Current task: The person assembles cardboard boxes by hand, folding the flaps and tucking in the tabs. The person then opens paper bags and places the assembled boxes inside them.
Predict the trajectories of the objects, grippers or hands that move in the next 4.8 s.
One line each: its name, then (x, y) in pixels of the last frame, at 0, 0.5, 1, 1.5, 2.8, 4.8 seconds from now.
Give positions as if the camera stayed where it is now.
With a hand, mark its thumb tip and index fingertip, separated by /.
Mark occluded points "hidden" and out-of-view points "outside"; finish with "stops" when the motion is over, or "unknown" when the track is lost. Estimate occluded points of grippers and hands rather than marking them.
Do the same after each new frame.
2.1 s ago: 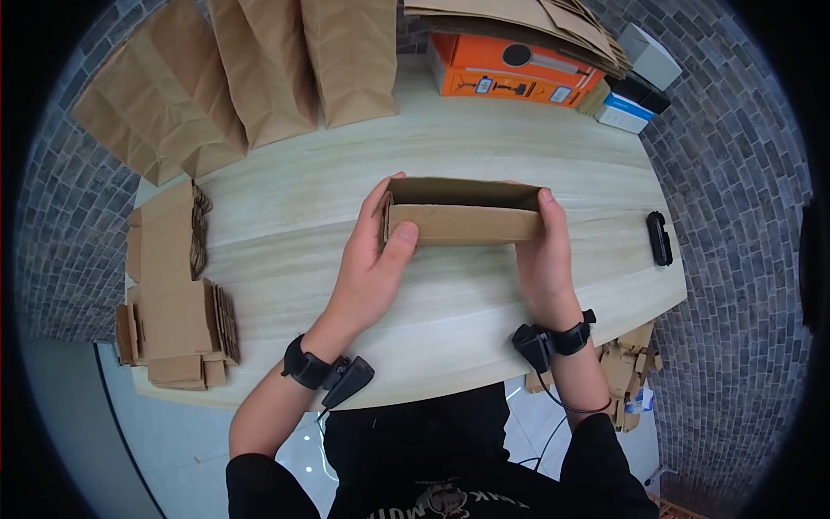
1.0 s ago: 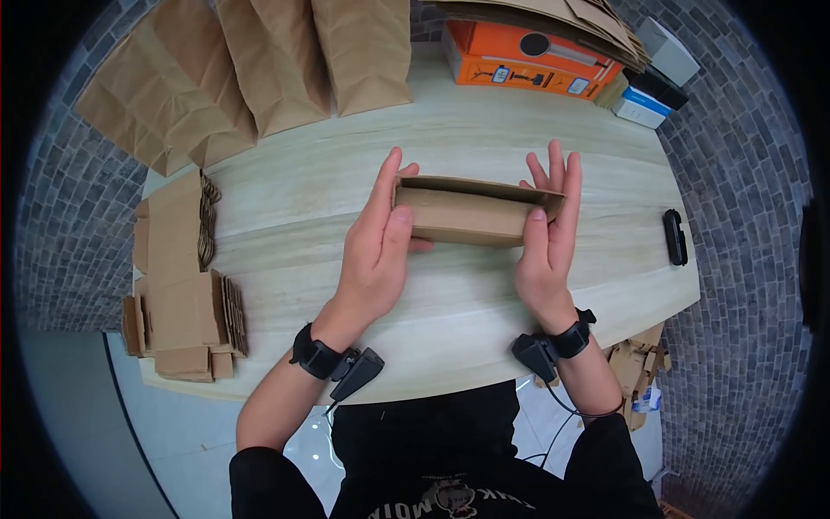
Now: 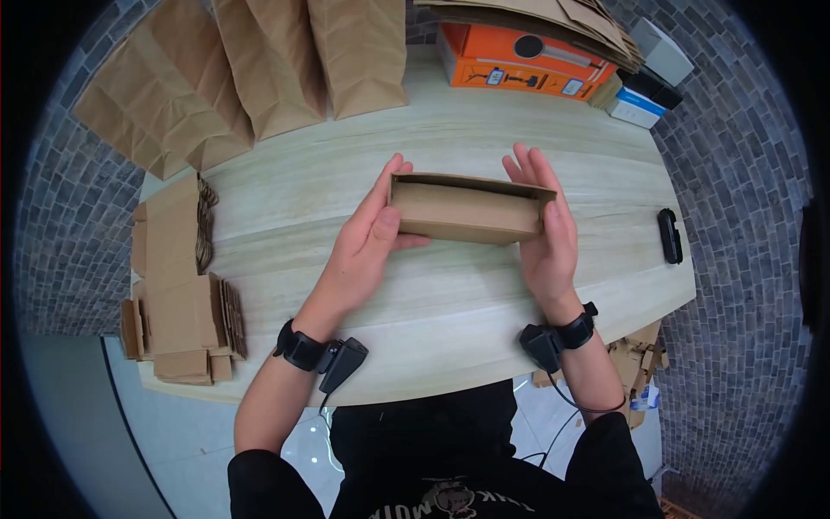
small brown cardboard box: (469, 209) (467, 207) (464, 206) (461, 205) (454, 208) (537, 133)
left hand: (391, 203)/(396, 157) (401, 204)/(390, 153) (399, 205)/(396, 161) (391, 202)/(413, 177) (416, 233)/(409, 167) unknown
right hand: (555, 202)/(534, 149) (550, 204)/(525, 149) (550, 215)/(521, 153) (541, 225)/(507, 171) (495, 246)/(515, 153) unknown

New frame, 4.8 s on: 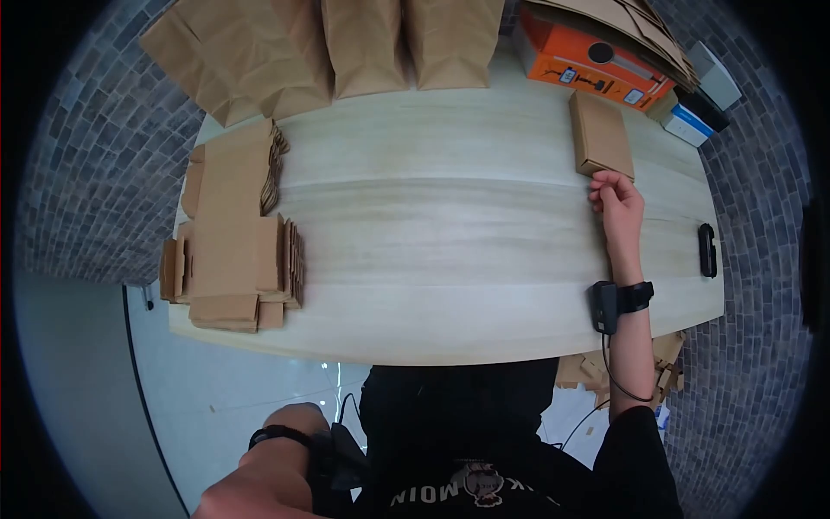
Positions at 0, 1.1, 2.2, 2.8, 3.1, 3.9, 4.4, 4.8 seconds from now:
fold-up brown cardboard box: (231, 221) (228, 228) (205, 135) (486, 148) (482, 160) (499, 206) (490, 193) (495, 197)
left hand: outside (181, 265)/(174, 265) (115, 179)/(140, 145) (450, 181)/(450, 151) (456, 190)/(441, 143) (467, 199)/(436, 135) (445, 190)/(414, 116) (426, 160)/(419, 125)

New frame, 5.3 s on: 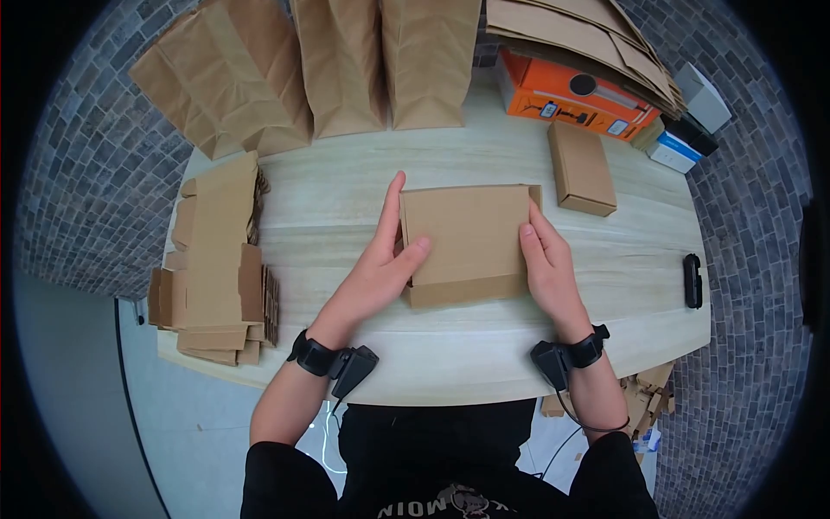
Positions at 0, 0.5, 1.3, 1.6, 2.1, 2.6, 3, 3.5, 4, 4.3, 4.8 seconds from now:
fold-up brown cardboard box: (468, 241) (449, 229) (481, 233) (486, 235) (476, 242) (472, 239) (470, 242) (474, 240) (472, 243) (470, 245) (467, 251)
left hand: (425, 234)/(405, 177) (383, 208)/(380, 181) (423, 239)/(427, 197) (435, 250)/(417, 184) (433, 257)/(399, 179) (434, 253)/(379, 171) (425, 243)/(378, 170) (416, 242)/(410, 184) (433, 266)/(384, 170) (435, 271)/(376, 168) (421, 257)/(390, 174)
right hand: (523, 227)/(520, 193) (501, 265)/(511, 187) (536, 225)/(529, 193) (540, 225)/(555, 177) (542, 233)/(554, 177) (526, 239)/(545, 178) (521, 245)/(541, 181) (529, 241)/(535, 179) (535, 238)/(539, 172) (524, 247)/(538, 175) (520, 251)/(530, 181)

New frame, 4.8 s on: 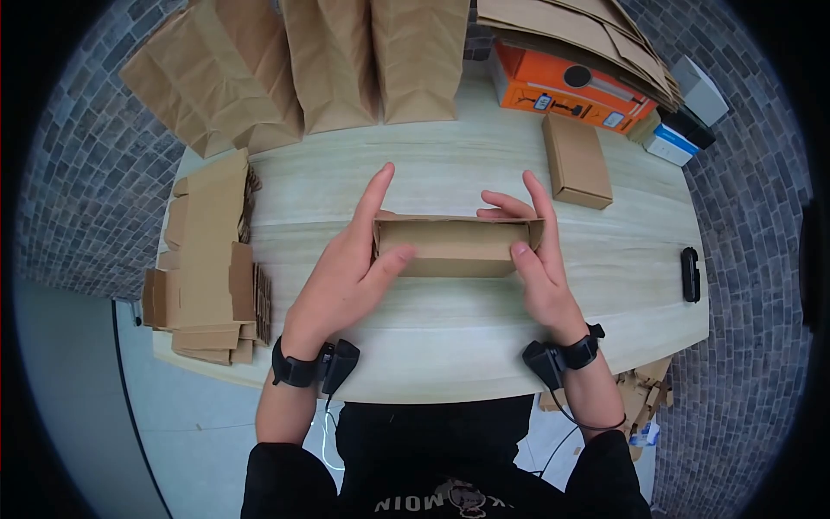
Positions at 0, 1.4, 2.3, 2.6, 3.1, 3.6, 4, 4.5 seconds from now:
fold-up brown cardboard box: (458, 245) (460, 248) (464, 252) (467, 255) (462, 250) (461, 243) (457, 233) (467, 231)
left hand: (411, 252)/(379, 168) (411, 268)/(408, 209) (432, 284)/(417, 222) (434, 284)/(417, 227) (422, 274)/(407, 220) (409, 258)/(405, 210) (414, 264)/(405, 213) (426, 270)/(421, 222)
right hand: (513, 245)/(522, 173) (547, 226)/(509, 189) (554, 220)/(515, 190) (557, 218)/(516, 192) (568, 219)/(514, 192) (540, 227)/(524, 193) (528, 232)/(527, 179) (553, 222)/(538, 189)

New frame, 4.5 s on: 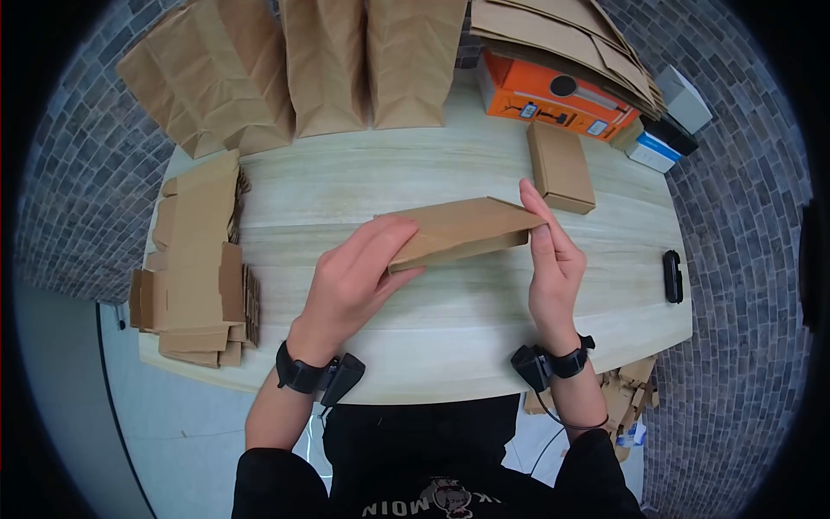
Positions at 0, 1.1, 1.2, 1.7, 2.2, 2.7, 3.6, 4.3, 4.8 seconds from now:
fold-up brown cardboard box: (456, 232) (444, 234) (442, 232) (439, 233) (432, 234) (431, 238) (430, 242) stops
left hand: (416, 271)/(413, 224) (373, 245)/(381, 207) (367, 241)/(377, 203) (370, 230)/(366, 223) (358, 216)/(361, 214) (358, 218)/(358, 205) (371, 227)/(373, 211) (361, 219)/(365, 208) (366, 246)/(369, 232)
right hand: (539, 224)/(524, 193) (521, 220)/(505, 196) (520, 221)/(506, 196) (513, 232)/(502, 205) (506, 241)/(497, 213) stops

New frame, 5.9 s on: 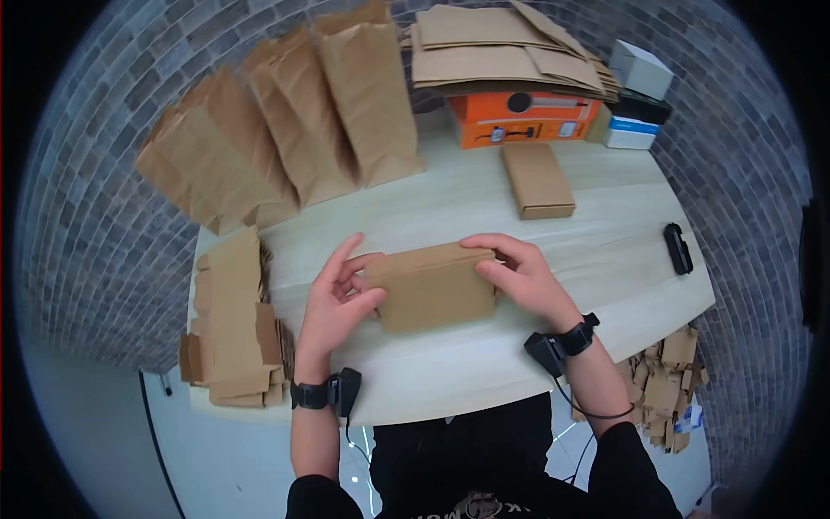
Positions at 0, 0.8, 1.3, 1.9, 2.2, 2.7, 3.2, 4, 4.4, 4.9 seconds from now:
fold-up brown cardboard box: (433, 285) (541, 169) stops
brown paper bag: (494, 27) (494, 27) (516, 20) outside outside (555, 361) (540, 376) (326, 258) (289, 319) (340, 217)
brown paper bag: (499, 65) (499, 65) (499, 65) (537, 56) (615, 108) (554, 430) stops
left hand: (382, 296)/(369, 242) (399, 292)/(404, 277) (463, 38)/(469, 35) outside outside (522, 436)/(528, 410) (520, 467)/(535, 464) (324, 302)/(339, 279) (352, 369)/(361, 343) (725, 310)/(690, 295)
right hand: (482, 265)/(469, 238) (582, 189)/(588, 190) (541, 216)/(571, 173) (547, 217)/(575, 173) (568, 221)/(576, 197) (636, 465)/(625, 391) (602, 388)/(599, 350) (368, 406)/(366, 396) (368, 452)/(372, 447) (367, 277)/(431, 181)

